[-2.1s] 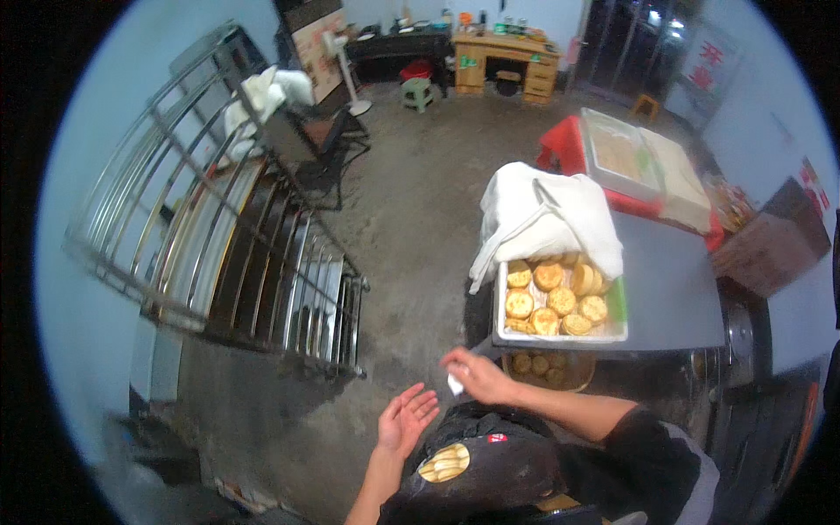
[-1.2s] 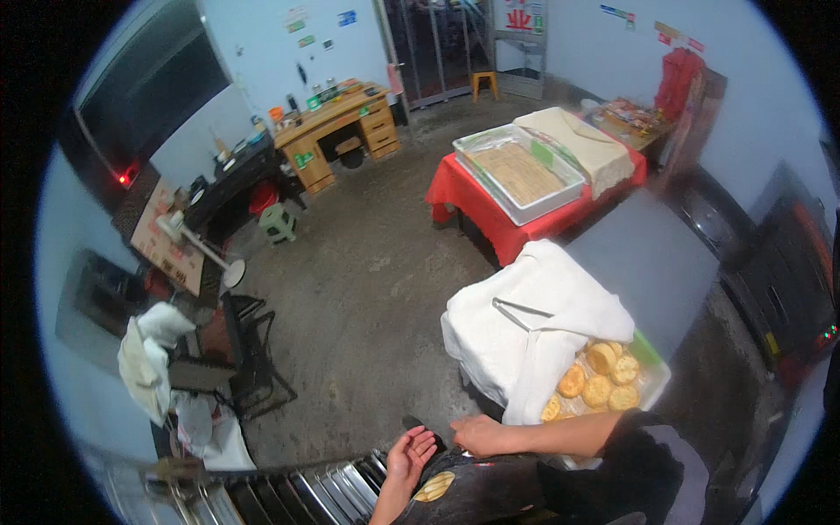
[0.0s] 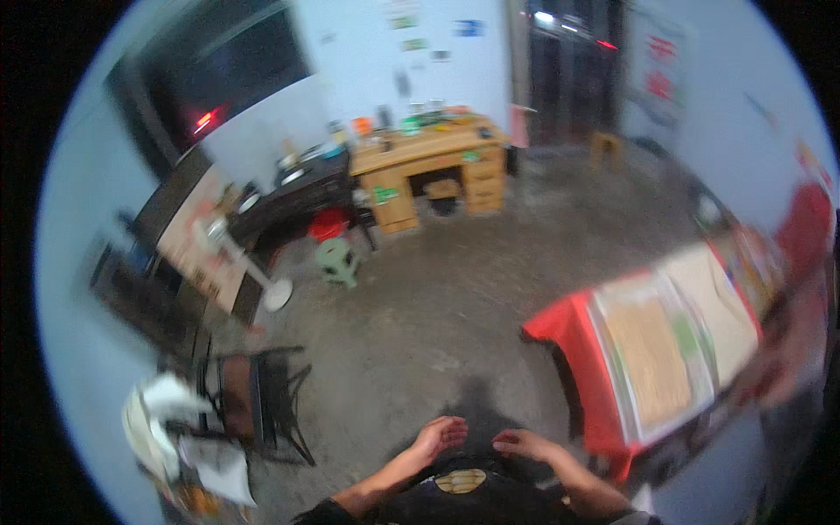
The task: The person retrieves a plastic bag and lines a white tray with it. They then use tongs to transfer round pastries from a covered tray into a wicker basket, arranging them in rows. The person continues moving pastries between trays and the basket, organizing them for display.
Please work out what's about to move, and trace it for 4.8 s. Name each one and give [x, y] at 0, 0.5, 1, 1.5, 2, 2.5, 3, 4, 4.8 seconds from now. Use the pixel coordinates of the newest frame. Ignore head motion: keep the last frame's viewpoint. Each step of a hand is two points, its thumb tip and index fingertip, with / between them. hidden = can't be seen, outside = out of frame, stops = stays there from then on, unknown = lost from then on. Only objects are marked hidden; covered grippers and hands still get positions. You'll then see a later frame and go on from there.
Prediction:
left hand: [451, 419]/[461, 420] [401, 400]/[418, 400] [335, 416]/[332, 421] [297, 374]/[301, 387] [241, 338]/[246, 342] [222, 350]/[227, 355] [195, 361]/[198, 362] [174, 328]/[175, 331] [173, 299]/[173, 303]
right hand: [494, 445]/[493, 444] [413, 380]/[420, 378] [377, 330]/[385, 328] [291, 273]/[292, 273] [292, 262]/[297, 261] [231, 283]/[235, 283] [227, 300]/[231, 300] [222, 273]/[226, 274] [248, 259]/[251, 260]

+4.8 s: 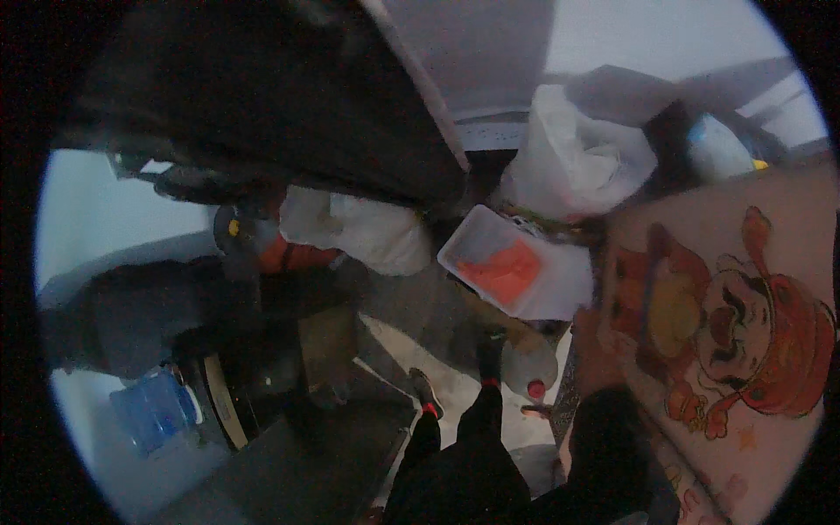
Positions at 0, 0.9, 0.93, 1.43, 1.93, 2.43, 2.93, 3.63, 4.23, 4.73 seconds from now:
white translucent liner sheet: [560, 282] [602, 347] [596, 369] [525, 449] [564, 432] [506, 337] [593, 346] [722, 314] [675, 294] [632, 268]
left hand: [385, 491]/[389, 493] [355, 360]/[361, 363] [359, 354]/[365, 358] [485, 440]/[512, 378] [493, 358]/[511, 341] [432, 327]/[463, 285] [523, 345]/[560, 296] [581, 244]/[626, 279] [576, 271]/[599, 263] [552, 332]/[555, 298]
right hand: [575, 303]/[581, 305] [662, 357]/[666, 349] [664, 375]/[669, 364] [505, 486]/[514, 476] [642, 497]/[597, 496] [552, 443]/[565, 424] [495, 456]/[513, 439] [541, 468]/[579, 457] [513, 396]/[527, 415] [527, 395]/[529, 401]

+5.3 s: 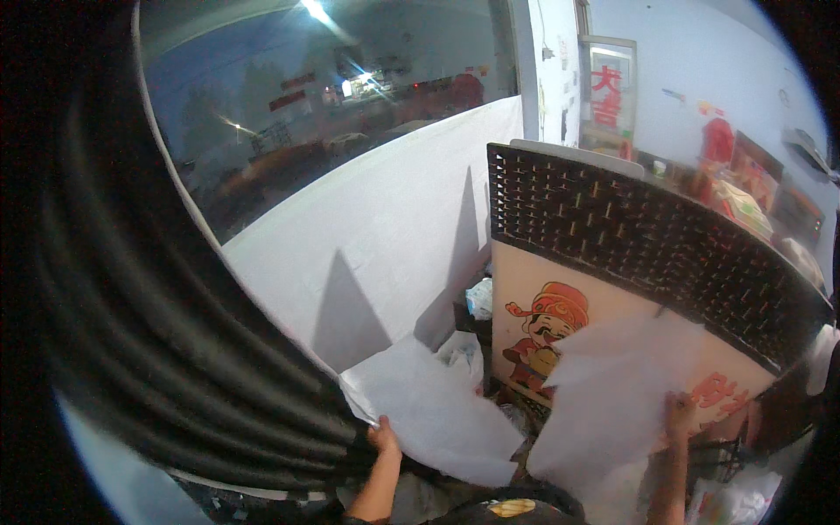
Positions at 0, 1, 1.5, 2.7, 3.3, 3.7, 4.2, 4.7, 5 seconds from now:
white translucent liner sheet: [617, 400] [695, 477] [745, 471] [777, 315] [731, 278] [710, 260] [687, 235] [702, 200] [706, 196]
white translucent liner sheet: [433, 409] [499, 460] hidden hidden hidden hidden hidden hidden hidden
left hand: [385, 415]/[383, 416] [532, 438]/[520, 421] [600, 471]/[593, 462] [677, 393]/[678, 398] [720, 280]/[716, 281] [699, 255]/[696, 257] [683, 221]/[678, 227] [711, 206]/[705, 202] [713, 207]/[708, 205]
right hand: [668, 398]/[672, 404] [739, 460]/[738, 466] [765, 475]/[761, 481] [770, 330]/[772, 331] [736, 290]/[733, 284] [732, 292]/[730, 293] [745, 257]/[744, 258] [751, 243]/[751, 245] [758, 231]/[759, 233]

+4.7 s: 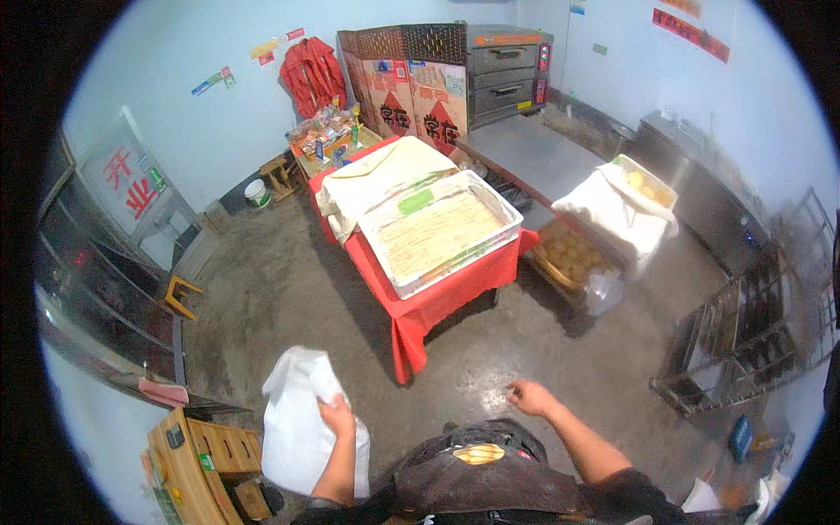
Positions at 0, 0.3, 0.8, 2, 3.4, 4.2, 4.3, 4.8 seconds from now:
white translucent liner sheet: [308, 420] [307, 349] [352, 331] [347, 275] [432, 232] [440, 236] [442, 240] [432, 236]
clear plastic sheet: [440, 234] [440, 234] [436, 239] [441, 134] [565, 115] [512, 111] stops
left hand: [336, 396]/[318, 395] [343, 362]/[329, 362] [361, 340]/[357, 350] [345, 285]/[339, 288] [475, 236]/[463, 228] [420, 238]/[396, 230] [412, 240]/[388, 237] [449, 224]/[430, 211]
right hand: [509, 399]/[509, 389] [499, 287]/[503, 280] [489, 234]/[499, 225] [503, 110]/[503, 113] [606, 113]/[601, 115] [573, 99]/[570, 102] [575, 101]/[572, 104] [586, 103]/[584, 106]

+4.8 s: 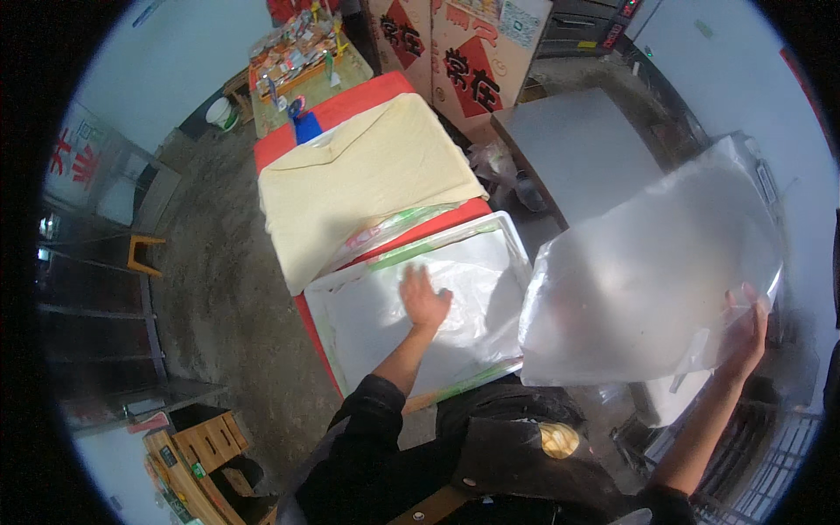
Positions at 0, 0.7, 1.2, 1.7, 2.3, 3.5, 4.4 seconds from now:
white translucent liner sheet: [420, 315] [434, 295] [435, 304] [426, 306] [429, 316] [428, 305] [472, 356]
clear plastic sheet: [650, 282] [667, 286] [677, 290] [663, 305] [649, 300] [632, 341] [620, 432]
left hand: [449, 293]/[424, 265] [502, 276]/[496, 243] [514, 355]/[515, 348] [534, 346]/[538, 339] [382, 311]/[355, 290] [438, 304]/[409, 273] [565, 388]/[571, 382]
right hand: [762, 310]/[753, 289] [753, 316]/[745, 301] [746, 316]/[737, 299] [733, 335]/[726, 318] [724, 335]/[716, 319] [721, 407]/[717, 389] [639, 486]/[637, 483]

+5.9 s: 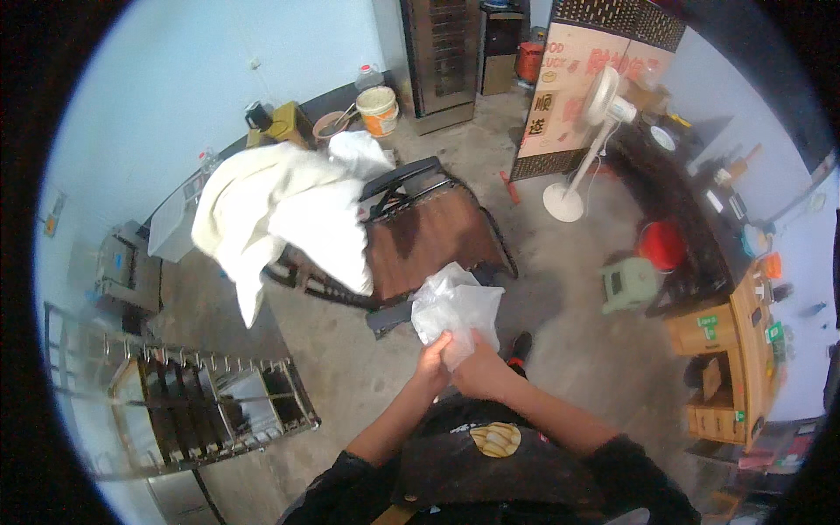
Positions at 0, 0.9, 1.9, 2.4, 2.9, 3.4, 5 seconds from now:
clear plastic sheet: [455, 308] [562, 174] [456, 52] [471, 40] [510, 41] [552, 40] hidden
left hand: [445, 331]/[457, 330] [559, 176]/[559, 176] [461, 58]/[455, 60] [469, 50]/[476, 57] [505, 36]/[513, 47] [557, 37]/[561, 35] [544, 73]/[539, 75]
right hand: [464, 378]/[462, 367] [568, 186]/[565, 163] [466, 58]/[467, 53] [463, 38]/[479, 27] [509, 39]/[513, 44] [560, 44]/[560, 46] [528, 88]/[528, 94]

